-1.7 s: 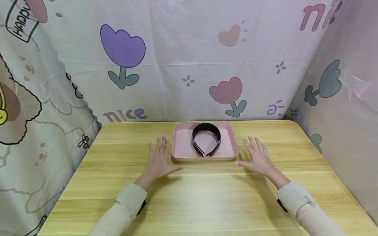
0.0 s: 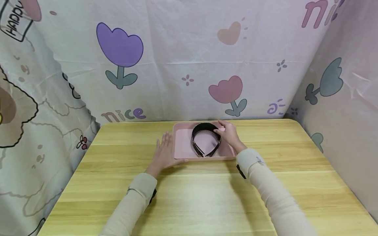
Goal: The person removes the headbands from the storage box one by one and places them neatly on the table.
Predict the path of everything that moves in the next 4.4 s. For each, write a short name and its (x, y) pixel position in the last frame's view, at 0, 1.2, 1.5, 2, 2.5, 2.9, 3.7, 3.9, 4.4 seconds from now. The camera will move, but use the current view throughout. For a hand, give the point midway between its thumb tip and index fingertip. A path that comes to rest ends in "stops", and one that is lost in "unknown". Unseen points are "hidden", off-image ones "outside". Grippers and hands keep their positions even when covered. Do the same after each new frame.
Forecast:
black toothed headband: (206, 137) (207, 137) (206, 137) (206, 137) (207, 136) (212, 136) (223, 137) (227, 137) (235, 137)
right hand: (213, 125) (212, 130) (213, 130) (213, 129) (215, 128) (220, 129) (232, 130) (235, 131) (244, 130)

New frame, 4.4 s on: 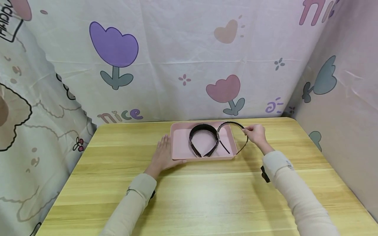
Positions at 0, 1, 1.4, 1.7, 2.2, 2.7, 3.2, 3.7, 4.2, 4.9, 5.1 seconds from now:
black toothed headband: (233, 137) (250, 139) (251, 140) (250, 141) stops
right hand: (242, 130) (261, 134) (262, 135) (261, 135) (259, 135) (260, 135) (258, 137) (257, 136) (258, 135) (250, 128) (247, 128)

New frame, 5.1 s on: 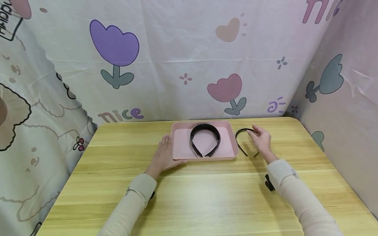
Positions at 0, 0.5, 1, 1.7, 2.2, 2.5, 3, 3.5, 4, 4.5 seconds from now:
right hand: (249, 128) (240, 129) (233, 130) (221, 133) (215, 134) stops

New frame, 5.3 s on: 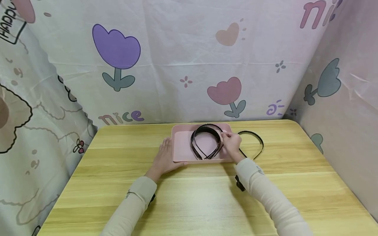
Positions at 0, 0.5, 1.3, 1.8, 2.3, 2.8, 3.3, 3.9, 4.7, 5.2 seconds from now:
black toothed headband: (209, 140) (216, 139) (228, 139) (236, 139) (246, 140) (258, 141) (269, 142) (279, 142) (282, 144) (281, 145)
right hand: (220, 133) (227, 133) (239, 134) (248, 135) (260, 135) (271, 137) (282, 138) (293, 139) (296, 141) (294, 142)

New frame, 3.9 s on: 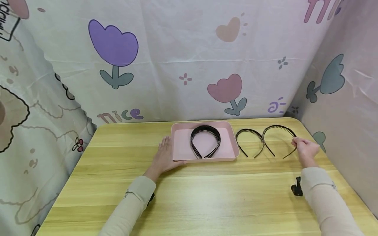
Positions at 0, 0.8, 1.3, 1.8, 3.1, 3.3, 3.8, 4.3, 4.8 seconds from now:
right hand: (294, 138) (297, 139) (296, 141) (297, 142) (296, 143) (297, 143) (297, 132) (285, 128) (271, 129)

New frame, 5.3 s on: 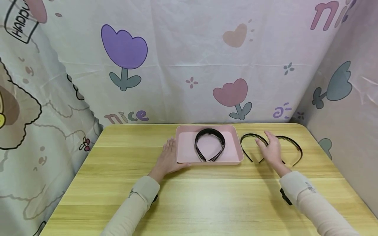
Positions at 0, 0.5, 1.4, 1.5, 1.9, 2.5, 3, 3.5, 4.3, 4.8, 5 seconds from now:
black toothed headband: (210, 144) (210, 144) (210, 144) (210, 144) (210, 144) (210, 143) (210, 143) (210, 143) (211, 141) (216, 144) (218, 146)
right hand: (258, 135) (244, 136) (221, 133) (219, 134) (215, 134) (216, 135) (217, 135) (217, 135) (220, 134) (224, 136) (226, 137)

